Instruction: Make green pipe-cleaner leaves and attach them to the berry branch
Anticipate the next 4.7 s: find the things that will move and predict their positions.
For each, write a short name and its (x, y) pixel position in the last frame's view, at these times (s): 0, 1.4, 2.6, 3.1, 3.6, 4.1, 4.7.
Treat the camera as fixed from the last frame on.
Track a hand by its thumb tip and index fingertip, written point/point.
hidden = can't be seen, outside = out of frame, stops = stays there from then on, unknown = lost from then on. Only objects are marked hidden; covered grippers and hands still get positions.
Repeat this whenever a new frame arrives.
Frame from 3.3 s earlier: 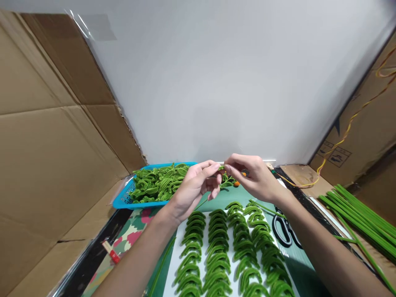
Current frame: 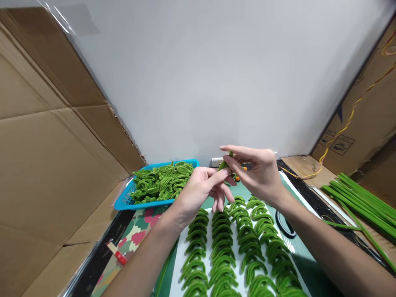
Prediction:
folded green pipe-cleaner leaf: (225, 162) (224, 166) (220, 162) (224, 165) (222, 167) (230, 174) (230, 175)
left hand: (233, 169)/(237, 189) (229, 173)/(233, 199) (219, 170)/(214, 193) (222, 174)/(215, 191) (220, 174)/(215, 187) (228, 180)/(221, 192) (225, 181)/(218, 194)
right hand: (227, 160)/(219, 154) (229, 158)/(225, 166) (271, 173)/(254, 162) (232, 168)/(234, 176) (262, 169)/(254, 152) (233, 180)/(225, 177) (239, 176)/(242, 183)

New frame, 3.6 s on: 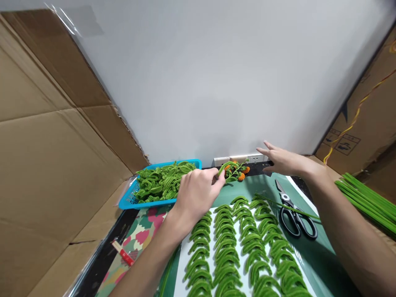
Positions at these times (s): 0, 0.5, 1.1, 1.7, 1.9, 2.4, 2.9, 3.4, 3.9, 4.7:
folded green pipe-cleaner leaf: (225, 166) (233, 173) (233, 174) (242, 179) (258, 181) (261, 179) (255, 192) (255, 194) stops
left hand: (223, 173)/(217, 186) (230, 179)/(223, 191) (228, 179)/(221, 192) (228, 181)/(223, 187) (214, 170)/(213, 175) (208, 166)/(206, 174) (207, 167)/(204, 176) (207, 168)/(202, 179) (206, 167)/(200, 181) (197, 164)/(196, 170)
right hand: (265, 168)/(256, 151) (236, 178)/(228, 175) (242, 174)/(245, 182) (250, 181)/(250, 183) (262, 187)/(259, 186) (264, 187)/(266, 189) (263, 192)/(259, 189) (265, 193)/(259, 192) (265, 193)/(257, 193) (267, 193)/(256, 196)

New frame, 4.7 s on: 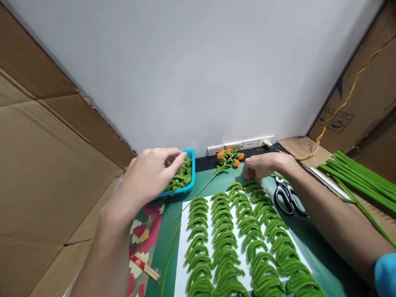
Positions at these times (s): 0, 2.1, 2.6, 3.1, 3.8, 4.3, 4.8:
black-handled scissors: (284, 191) (284, 191) (284, 191) (275, 159) (269, 147) (267, 152) (268, 153)
long green pipe cleaner: (283, 180) (275, 171) (279, 176) (292, 161) (279, 177) stops
right hand: (261, 178)/(250, 182) (253, 158)/(255, 154) (254, 163)/(256, 162) (262, 128)/(273, 131) (264, 116)/(270, 128) (274, 111)/(275, 131) (279, 110)/(276, 130)

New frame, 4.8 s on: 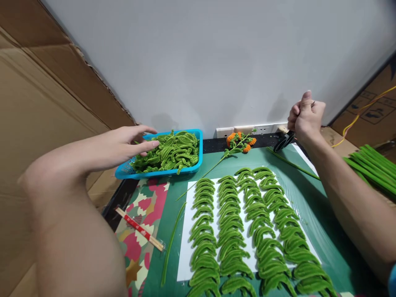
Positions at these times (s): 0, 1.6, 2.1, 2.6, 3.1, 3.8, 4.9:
black-handled scissors: (287, 137) (295, 131) (299, 122) (338, 100) hidden hidden hidden
left hand: (158, 140)/(157, 133) (166, 229)/(159, 241) (205, 86)/(190, 117) unknown
right hand: (309, 85)/(299, 111) (285, 98)/(285, 119) (288, 93)/(281, 119) (320, 49)/(303, 96) unknown

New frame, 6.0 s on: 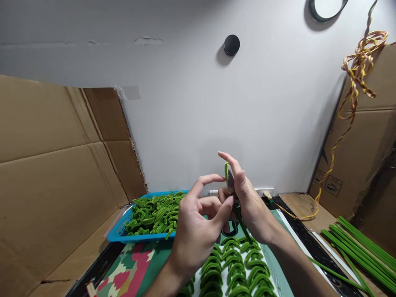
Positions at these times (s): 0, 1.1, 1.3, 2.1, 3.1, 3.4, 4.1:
black-handled scissors: (231, 202) (232, 222) (233, 216) (239, 201) (246, 189) (250, 188) (249, 193)
green pipe cleaner: (235, 206) (226, 198) (228, 197) (204, 175) (222, 189) (227, 188) (225, 193)
left hand: (236, 197)/(224, 180) (230, 194)/(229, 193) (229, 190)/(229, 191) (199, 173)/(198, 174) (219, 185)/(218, 214) (224, 190)/(213, 222) (224, 197)/(210, 231)
right hand: (238, 167)/(218, 155) (218, 182)/(200, 173) (227, 166)/(203, 170) (232, 172)/(230, 174) (226, 182)/(233, 187) (228, 181)/(230, 188) (226, 183)/(225, 192)

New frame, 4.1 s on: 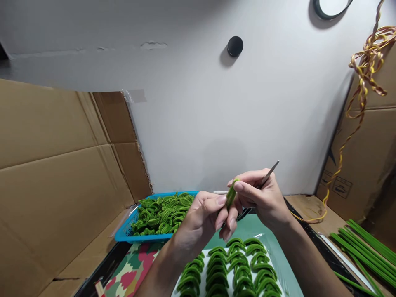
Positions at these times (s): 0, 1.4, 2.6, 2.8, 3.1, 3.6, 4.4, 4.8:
green pipe cleaner: (231, 193) (230, 192) (227, 194) (225, 195) (226, 187) (227, 182) (229, 186) (228, 189)
left hand: (230, 198)/(216, 231) (226, 184)/(234, 210) (222, 183)/(226, 214) (224, 184)/(227, 212) (221, 183)/(223, 209) (231, 188)/(232, 213) (233, 189)/(234, 205) (233, 192)/(233, 208)
right hand: (232, 184)/(231, 192) (234, 176)/(235, 183) (229, 182)/(232, 188) (224, 189)/(230, 192) (225, 189)/(227, 188) (225, 186)/(226, 186) (234, 171)/(232, 177) (237, 176)/(233, 186)

